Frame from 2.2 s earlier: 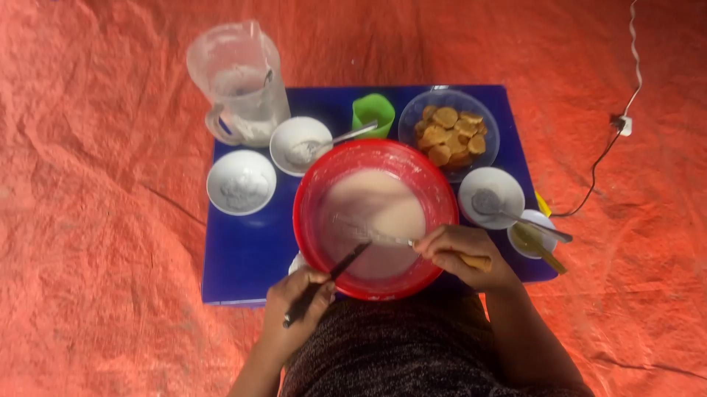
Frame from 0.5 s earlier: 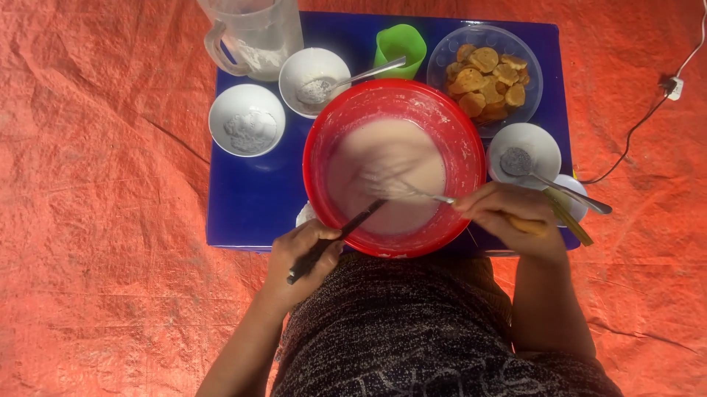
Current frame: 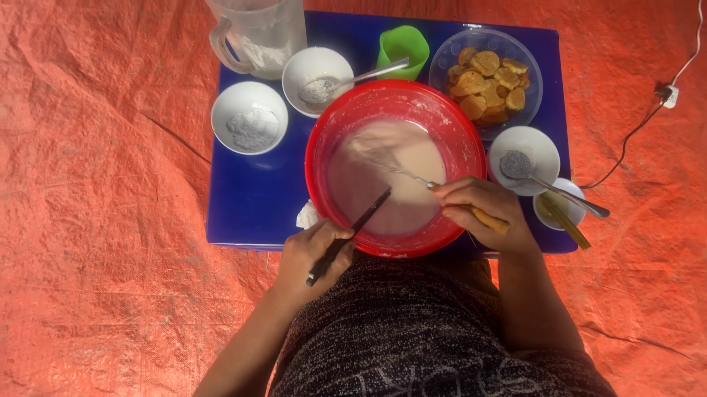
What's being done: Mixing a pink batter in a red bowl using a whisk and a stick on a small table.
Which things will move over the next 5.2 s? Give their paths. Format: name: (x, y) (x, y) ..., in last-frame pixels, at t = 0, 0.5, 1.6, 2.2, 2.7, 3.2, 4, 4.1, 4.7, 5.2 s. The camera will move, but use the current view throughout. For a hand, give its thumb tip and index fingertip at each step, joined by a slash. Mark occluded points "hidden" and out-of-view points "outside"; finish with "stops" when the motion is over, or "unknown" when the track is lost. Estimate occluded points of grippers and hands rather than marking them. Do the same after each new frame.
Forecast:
wire whisk with orange handle: (431, 185) (440, 219) (432, 229) (430, 234) (425, 227) (401, 228) (445, 223) (448, 196) (464, 191) (451, 185)
thin black stick-like utensil: (349, 235) (356, 229) (421, 245) (415, 242) (410, 237) (383, 238) (317, 220) (321, 223) (329, 222) (359, 247)
left hand: (352, 242)/(350, 237) (360, 242)/(360, 229) (374, 280)/(407, 219) (221, 7)/outside outside/(398, 356) (383, 260)/(402, 234) (329, 221)/(326, 216) (331, 226)/(331, 222) (341, 227)/(341, 224) (366, 250)/(367, 247)
right hand: (444, 208)/(441, 207) (444, 252)/(438, 234) (417, 267)/(424, 251) (425, 281)/(418, 254) (419, 279)/(409, 252) (395, 273)/(386, 252) (471, 239)/(463, 234) (464, 222)/(460, 215) (476, 214)/(469, 212) (466, 209)/(462, 206)

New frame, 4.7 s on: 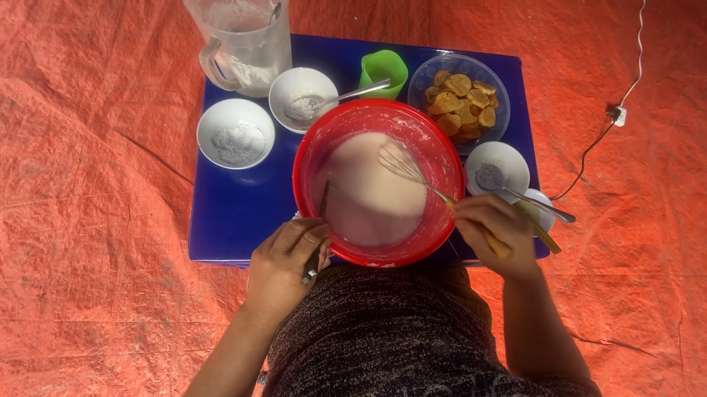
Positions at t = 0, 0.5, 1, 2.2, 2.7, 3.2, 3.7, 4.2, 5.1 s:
wire whisk with orange handle: (445, 200) (433, 194) (462, 215) (415, 218) (472, 215) (413, 199) (482, 236) (453, 206) (468, 199)
thin black stick-like utensil: (318, 232) (348, 255) (339, 259) (307, 239) (333, 245) (311, 214) (337, 251) (329, 243) (330, 238)
left hand: (330, 236)/(330, 233) (355, 258)/(356, 255) (344, 264)/(346, 260) (316, 239)/(313, 233) (340, 247)/(341, 247) (319, 224)/(317, 217) (339, 253)/(342, 250) (331, 250)/(333, 245) (335, 244)/(338, 242)
right hand: (458, 221)/(451, 219) (448, 216)/(444, 214) (490, 213)/(479, 225) (447, 222)/(441, 226) (490, 221)/(485, 233) (437, 216)/(432, 216) (513, 235)/(503, 246) (466, 221)/(463, 225) (491, 211)/(486, 218)

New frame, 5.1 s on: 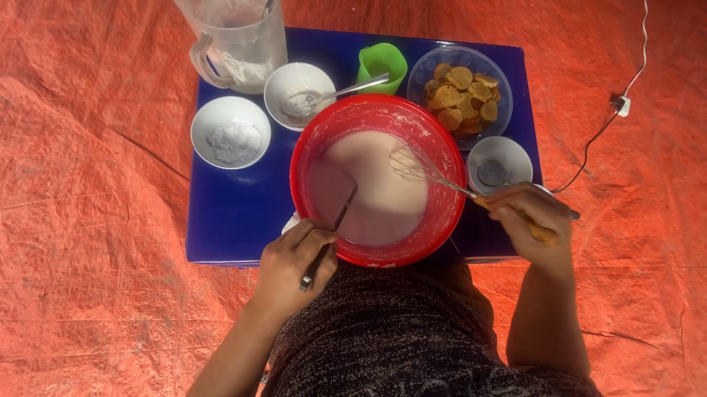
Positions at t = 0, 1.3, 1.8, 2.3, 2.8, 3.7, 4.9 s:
wire whisk with orange handle: (472, 195) (454, 230) (449, 186) (409, 204) (439, 186) (414, 186) (392, 193)
thin black stick-like utensil: (330, 237) (305, 235) (304, 232) (297, 230) (304, 232) stops
left hand: (335, 243)/(338, 241) (305, 240)/(308, 237) (306, 234)/(309, 235) (299, 236)/(303, 237) (306, 233)/(307, 235) stops
right hand: (495, 208)/(490, 215) (483, 230)/(475, 242) (463, 198)/(458, 203) (436, 214)/(430, 220) (446, 207)/(445, 204) (421, 211)/(420, 208) (401, 221)/(402, 218)

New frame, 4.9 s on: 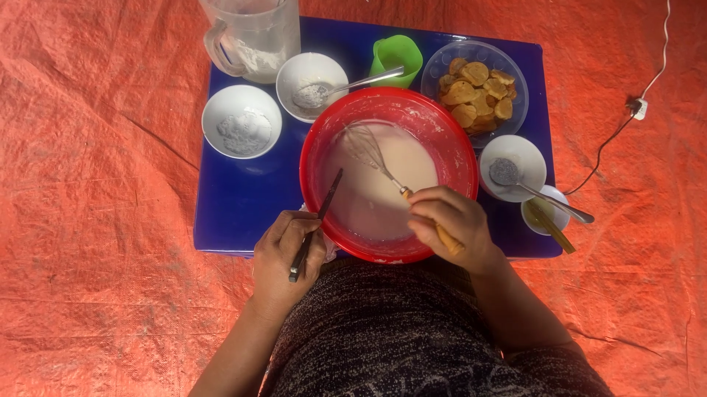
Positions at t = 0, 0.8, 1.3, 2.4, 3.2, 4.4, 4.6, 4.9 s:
wire whisk with orange handle: (403, 190) (457, 195) (444, 179) (437, 192) (413, 179) (422, 192) (445, 177) (481, 226)
thin black stick-like utensil: (316, 224) (318, 224) (325, 198) (344, 247) (344, 243) (306, 210) (325, 215) (336, 240)
left hand: (318, 228)/(319, 230) (319, 228)/(320, 230) (332, 193)/(332, 195) (349, 251)/(352, 253) (350, 248)/(351, 250) (312, 212)/(311, 214) (330, 219)/(329, 222) (337, 241)/(336, 246)
right hand: (411, 219)/(412, 216) (458, 209)/(456, 215) (451, 194)/(448, 197) (462, 203)/(454, 206) (429, 202)/(429, 200) (448, 199)/(442, 207) (463, 188)/(460, 195) (518, 219)/(505, 237)

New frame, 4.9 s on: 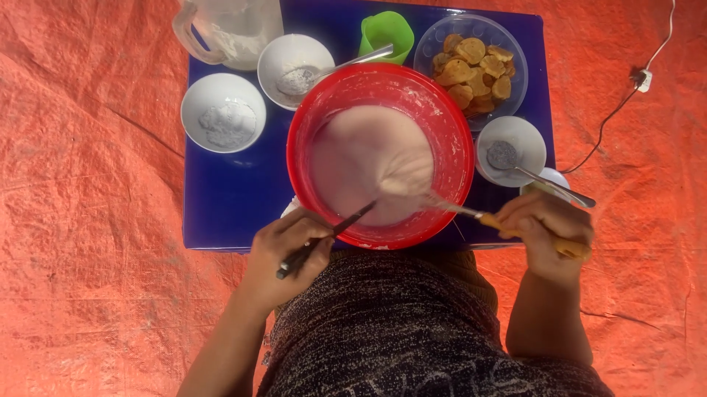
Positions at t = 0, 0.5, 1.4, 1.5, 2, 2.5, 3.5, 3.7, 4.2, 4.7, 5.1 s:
wire whisk with orange handle: (479, 216) (441, 201) (469, 185) (473, 201) (426, 185) (433, 192) (446, 179) (422, 178) (482, 213) (482, 182) (434, 201)
thin black stick-like utensil: (328, 237) (300, 225) (312, 218) (305, 213) (342, 238) (322, 233) (315, 226) (313, 224) (325, 224) (328, 224) (306, 217)
left hand: (329, 239)/(328, 243) (303, 221)/(302, 227) (314, 221)/(314, 222) (308, 217)/(307, 217) (347, 240)/(343, 242) (328, 233)/(323, 228) (323, 231)/(318, 226) (318, 228)/(315, 224) (331, 232)/(327, 224) (333, 232)/(329, 224) (314, 219)/(309, 215)
right hand: (518, 208)/(504, 226) (476, 207)/(466, 212) (486, 188)/(477, 197) (508, 202)/(494, 212) (466, 200)/(450, 198) (492, 201)/(464, 202) (475, 201)/(470, 198) (441, 203)/(443, 194) (539, 218)/(508, 228) (513, 192)/(500, 196) (467, 204)/(459, 208)

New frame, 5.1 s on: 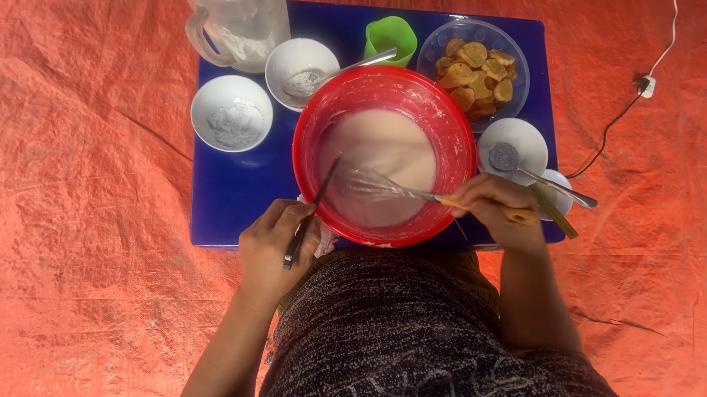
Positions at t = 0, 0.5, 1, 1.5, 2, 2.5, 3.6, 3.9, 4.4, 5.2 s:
wire whisk with orange handle: (437, 198) (497, 205) (442, 163) (449, 200) (472, 168) (466, 172) (465, 194) (430, 184) (485, 180) (433, 186)
thin black stick-like utensil: (312, 213) (331, 228) (317, 214) (309, 216) (319, 219) (325, 221) (342, 241) (329, 227) (314, 214) (350, 238)
left hand: (319, 215)/(314, 212) (336, 231)/(334, 228) (321, 218)/(319, 216) (312, 219)/(309, 217) (319, 224)/(318, 222) (328, 223)/(326, 222) (348, 244)/(346, 242) (335, 231)/(335, 229) (320, 220)/(317, 216) (352, 243)/(352, 240)
right hand: (470, 201)/(462, 206) (535, 200)/(520, 214) (460, 177)/(456, 181) (483, 195)/(472, 203) (496, 172)/(488, 175) (489, 179)/(482, 187) (499, 186)/(487, 198) (459, 186)/(451, 191) (515, 178)/(499, 187) (464, 189)/(451, 195)

